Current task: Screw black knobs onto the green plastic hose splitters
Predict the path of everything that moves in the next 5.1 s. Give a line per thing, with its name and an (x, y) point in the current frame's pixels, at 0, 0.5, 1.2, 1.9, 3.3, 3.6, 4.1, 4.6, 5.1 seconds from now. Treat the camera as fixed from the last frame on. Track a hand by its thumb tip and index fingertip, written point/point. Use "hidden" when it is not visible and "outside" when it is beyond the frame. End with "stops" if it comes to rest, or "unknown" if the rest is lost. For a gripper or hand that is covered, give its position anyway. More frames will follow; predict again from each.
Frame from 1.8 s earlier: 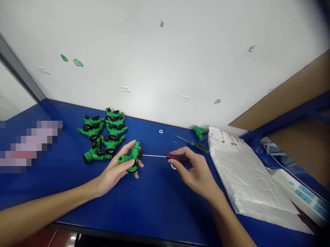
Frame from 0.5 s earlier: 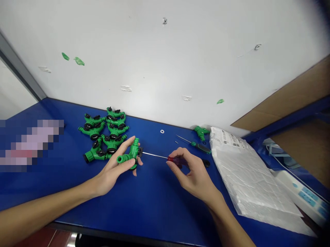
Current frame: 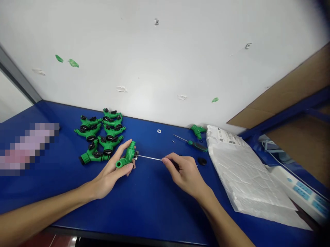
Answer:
green hose splitter with black knobs: (128, 156) (127, 156) (128, 155) (129, 156) hidden (127, 155) (130, 161) (131, 165) (136, 198)
red and purple screwdriver: (163, 160) (164, 161) (163, 163) (157, 163) (152, 163) (167, 155) (155, 152) stops
right hand: (162, 160)/(163, 164) (161, 162)/(161, 161) (162, 163)/(160, 167) (160, 162)/(160, 168) (151, 162)/(155, 170) (164, 155)/(160, 157) (182, 161)/(178, 155) (187, 164)/(191, 167) (144, 176)/(147, 176)

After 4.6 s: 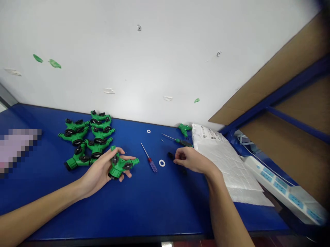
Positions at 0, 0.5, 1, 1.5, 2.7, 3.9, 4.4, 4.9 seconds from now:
green hose splitter with black knobs: (120, 166) (126, 197) (124, 199) (122, 199) (115, 207) (120, 169) (125, 169) (125, 170)
small black O-ring: hidden (135, 172) (133, 171) (131, 174) (130, 180) (116, 150) (122, 151) (122, 151)
left hand: (120, 148)/(124, 154) (132, 169)/(134, 190) (132, 169)/(133, 194) (137, 177)/(127, 199) (132, 178)/(126, 208) (125, 157)/(124, 154) (131, 164)/(129, 151) (131, 163)/(130, 154)
right hand: (175, 160)/(178, 162) (132, 175)/(136, 175) (133, 172)/(133, 174) (131, 172)/(130, 178) (129, 189)/(124, 180) (180, 145)/(181, 148) (185, 143)/(184, 144) (186, 146)/(185, 143)

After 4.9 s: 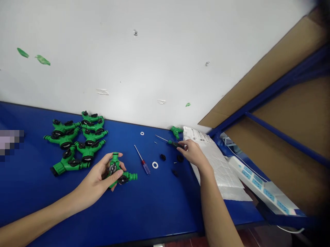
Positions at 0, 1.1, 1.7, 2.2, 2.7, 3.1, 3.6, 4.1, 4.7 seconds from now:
small black O-ring: (115, 154) (116, 154) (116, 154) (112, 151) (112, 152) (113, 152) (111, 151) (109, 149) (107, 149)
small black O-ring: hidden hidden hidden (136, 164) (132, 169) (133, 171) (132, 169) stops
left hand: (124, 166)/(123, 157) (126, 167)/(124, 158) (126, 168)/(123, 158) (123, 160)/(120, 153) (121, 161)/(121, 153) (122, 162)/(122, 153) (120, 160)/(120, 152) (119, 159)/(119, 151) (117, 159)/(116, 150)
right hand: (178, 147)/(177, 145) (181, 140)/(180, 138) (182, 140)/(182, 141) (138, 165)/(139, 169) (133, 171)/(133, 172) (134, 171)/(133, 174) (133, 173)/(132, 175) (131, 173)/(127, 172) (132, 172)/(128, 163)

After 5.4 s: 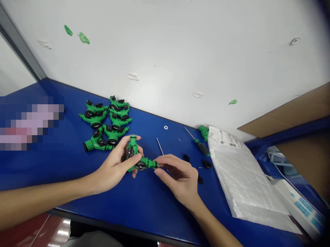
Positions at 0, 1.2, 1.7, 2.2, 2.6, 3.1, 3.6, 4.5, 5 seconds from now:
green hose splitter with black knobs: (137, 159) (139, 164) (138, 160) (148, 162) (144, 153) (144, 154) (144, 152) (143, 156) (150, 161)
small black O-ring: (134, 137) (136, 143) (133, 141) (139, 143) hidden hidden hidden hidden hidden
small black O-ring: (156, 164) (158, 167) (158, 163) (166, 158) (161, 146) (160, 144) (157, 140) (150, 137) hidden
left hand: (142, 152)/(141, 140) (145, 155)/(144, 146) (145, 154)/(141, 144) (150, 164)/(145, 149) (148, 153)/(141, 145) (147, 153)/(139, 144) (144, 151)/(137, 144) (145, 162)/(143, 157) (141, 164)/(148, 158)
right hand: (155, 169)/(155, 163) (155, 171)/(157, 172) (153, 175)/(153, 162) (166, 161)/(162, 153) (204, 146)/(204, 145) (184, 157)/(181, 153) (179, 153)/(178, 155) (179, 152)/(177, 155) (156, 169)/(154, 156)

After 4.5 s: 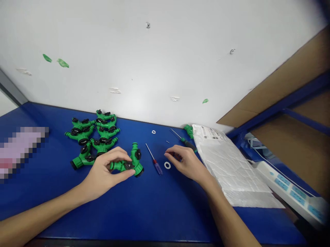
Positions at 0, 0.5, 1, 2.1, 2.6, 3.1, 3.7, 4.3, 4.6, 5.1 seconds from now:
green hose splitter with black knobs: (131, 163) (139, 167) (140, 166) hidden hidden hidden (89, 163) stops
green hose splitter without knobs: (189, 130) (189, 130) (189, 130) (189, 130) (189, 130) (193, 123) (134, 161) (132, 159) (133, 161) (134, 163)
large white washer: (167, 165) (167, 165) (167, 165) (167, 165) (167, 165) (167, 165) (167, 165) (167, 165) (167, 165) (154, 167)
left hand: (133, 168)/(131, 164) (130, 171)/(135, 164) (135, 180)/(136, 159) unknown
right hand: (166, 153)/(165, 156) (144, 174)/(143, 161) (148, 170)/(147, 161) (186, 136)/(183, 139) (197, 135)/(197, 138) (190, 129)/(192, 136) (150, 161)/(148, 151) (188, 163)/(192, 163) (171, 170)/(170, 164) (153, 167)/(157, 167)

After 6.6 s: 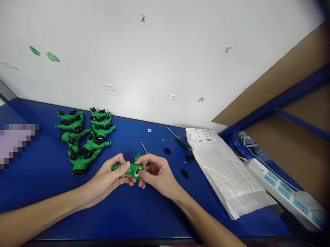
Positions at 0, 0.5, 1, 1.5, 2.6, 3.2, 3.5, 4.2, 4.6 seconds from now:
green hose splitter without knobs: (132, 169) (131, 167) (131, 163) (131, 163) (125, 171) stops
large white washer: (138, 172) (135, 165) (134, 162) (134, 161) hidden hidden hidden hidden hidden
black threaded adapter ring: (190, 158) (190, 158) (190, 158) (190, 158) (135, 168) (137, 167) (142, 167) (136, 170) (138, 166)
left hand: (132, 160)/(123, 170) (131, 156)/(129, 169) (129, 158)/(131, 160) (128, 160)/(136, 155) (136, 174)/(144, 161) (133, 175)/(139, 160) (134, 172)/(141, 162) (135, 177)/(141, 165) (134, 175)/(140, 158)
right hand: (135, 172)/(136, 165) (145, 163)/(142, 162) unknown

